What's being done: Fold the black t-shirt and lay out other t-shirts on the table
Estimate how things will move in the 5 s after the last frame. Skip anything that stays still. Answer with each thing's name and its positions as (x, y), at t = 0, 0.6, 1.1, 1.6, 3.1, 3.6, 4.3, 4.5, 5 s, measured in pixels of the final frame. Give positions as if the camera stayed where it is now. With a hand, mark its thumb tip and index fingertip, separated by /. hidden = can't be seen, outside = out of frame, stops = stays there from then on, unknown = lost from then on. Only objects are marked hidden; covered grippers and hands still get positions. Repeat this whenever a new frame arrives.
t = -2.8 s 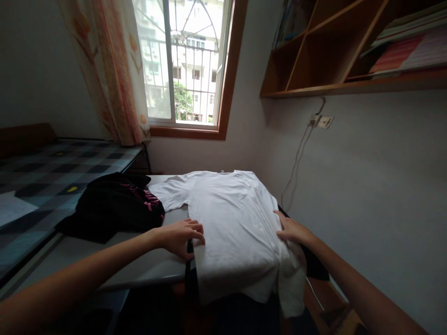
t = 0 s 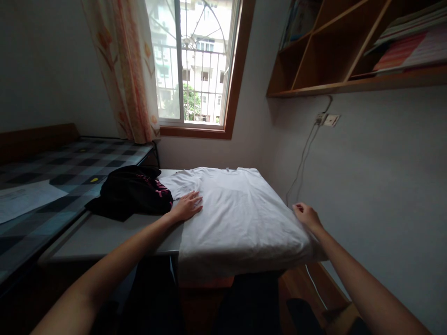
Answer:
white t-shirt: (237, 216) (227, 216) (230, 218) (230, 216) (233, 217) (233, 217) (232, 211) stops
left hand: (201, 207)/(202, 200) (201, 196)/(201, 194) (193, 180)/(191, 178) (181, 173)/(178, 173) (207, 183)/(206, 178) stops
right hand: (294, 206)/(292, 208) (243, 198)/(245, 191) (251, 187)/(253, 182) (253, 187)/(254, 184) (265, 180)/(257, 192) (261, 179)/(263, 178) (254, 167)/(254, 168) stops

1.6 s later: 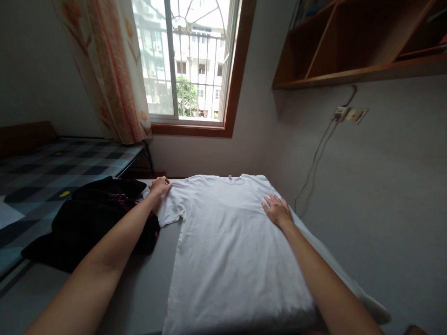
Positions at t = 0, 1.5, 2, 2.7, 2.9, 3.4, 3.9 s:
left hand: (172, 185)/(169, 184) (204, 200)/(203, 191) stops
right hand: (263, 203)/(264, 197) (278, 192)/(267, 207) (272, 190)/(273, 188) (262, 175)/(261, 175) (260, 175)/(260, 175) (259, 176)/(262, 176) (266, 189)/(271, 191)

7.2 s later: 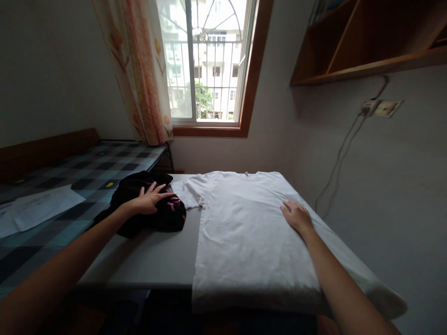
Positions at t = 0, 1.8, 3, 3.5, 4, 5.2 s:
white t-shirt: (251, 231) (248, 244) (245, 244) (246, 242) (244, 241) (218, 242)
black t-shirt with pink print: (145, 203) (233, 208) stops
left hand: (154, 211)/(172, 195) (205, 198)/(206, 193) (214, 176)/(216, 182) (200, 179)/(197, 177) (206, 179)/(200, 178) (165, 176)/(157, 177)
right hand: (282, 207)/(283, 202) (281, 207)/(282, 203) (278, 207)/(278, 204) (274, 208)/(276, 203) (275, 208)/(277, 203) (235, 199)/(238, 193)

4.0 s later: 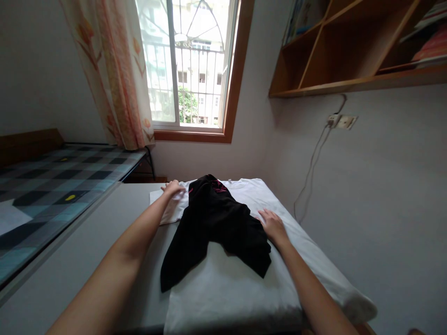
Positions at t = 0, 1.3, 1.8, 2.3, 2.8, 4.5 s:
white t-shirt: (227, 253) (199, 258) (200, 257) (200, 253) (199, 238) (202, 264)
left hand: (187, 189)/(181, 188) (139, 186)/(130, 188) (150, 208)/(158, 202) unknown
right hand: (257, 218)/(259, 212) (217, 210)/(220, 202) (220, 212)/(222, 203) (223, 208)/(226, 199) (223, 198)/(226, 191) (229, 219)/(231, 211)

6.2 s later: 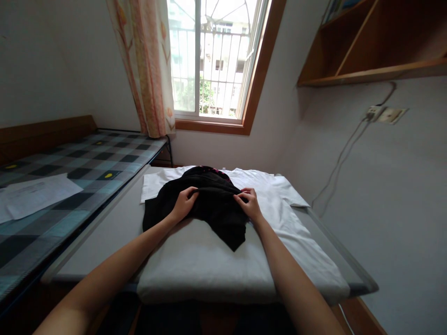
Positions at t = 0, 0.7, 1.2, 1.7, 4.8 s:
black t-shirt with pink print: (206, 199) (213, 201) (218, 203) (223, 201) (227, 200)

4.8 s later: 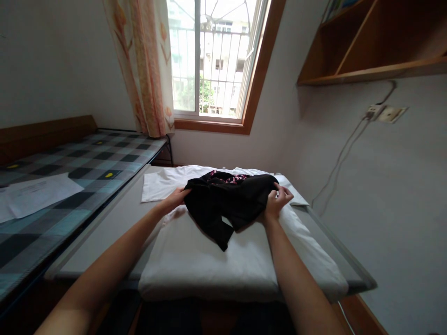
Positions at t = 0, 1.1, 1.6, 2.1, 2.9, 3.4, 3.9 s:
black t-shirt with pink print: (227, 199) (227, 199) (235, 202) (236, 202) (247, 187) (221, 218) (223, 222)
left hand: (195, 190)/(195, 195) (187, 195)/(185, 192) (169, 185)/(173, 177) (171, 192)/(177, 184) (227, 189)/(237, 188) (203, 204)/(207, 191) (207, 228)/(227, 227)
right hand: (277, 190)/(274, 183) (279, 186)/(284, 182) (319, 208)/(316, 206) (262, 228)/(257, 219) (255, 149)/(252, 148) (223, 170)/(215, 172) (198, 203)/(191, 200)

